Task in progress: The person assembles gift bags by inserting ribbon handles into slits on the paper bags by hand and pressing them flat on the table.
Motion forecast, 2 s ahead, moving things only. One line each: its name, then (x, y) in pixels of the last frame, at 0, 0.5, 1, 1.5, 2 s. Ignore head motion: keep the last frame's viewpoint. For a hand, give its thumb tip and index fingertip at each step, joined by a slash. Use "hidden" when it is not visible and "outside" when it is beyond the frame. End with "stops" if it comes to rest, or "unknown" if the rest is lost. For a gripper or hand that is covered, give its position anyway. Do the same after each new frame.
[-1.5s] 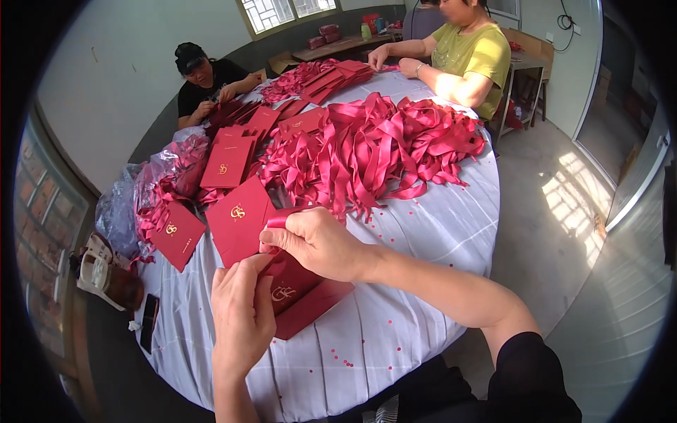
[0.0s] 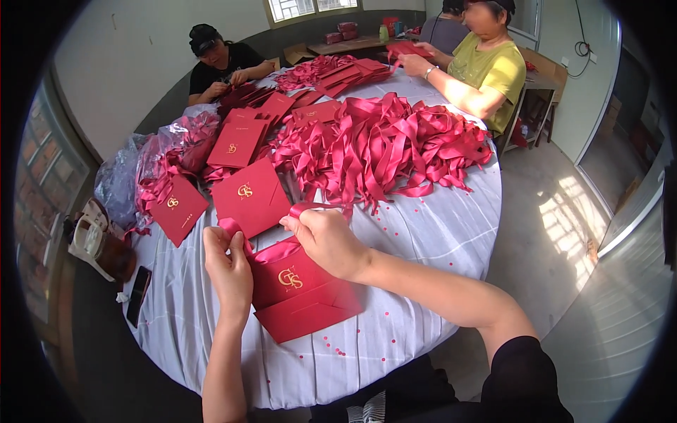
red paper gift bag with gold logo and ribbon handle: (299, 291) (225, 279) (254, 280) (306, 259) (301, 263)
left hand: (235, 231)/(229, 238) (219, 236)/(233, 233) (222, 226)/(228, 224) (267, 244)/(273, 222) (253, 268)/(247, 259)
right hand: (287, 223)/(296, 229) (247, 231)/(234, 241) (264, 241)/(273, 231) (298, 236)/(293, 218) (299, 259)/(304, 247)

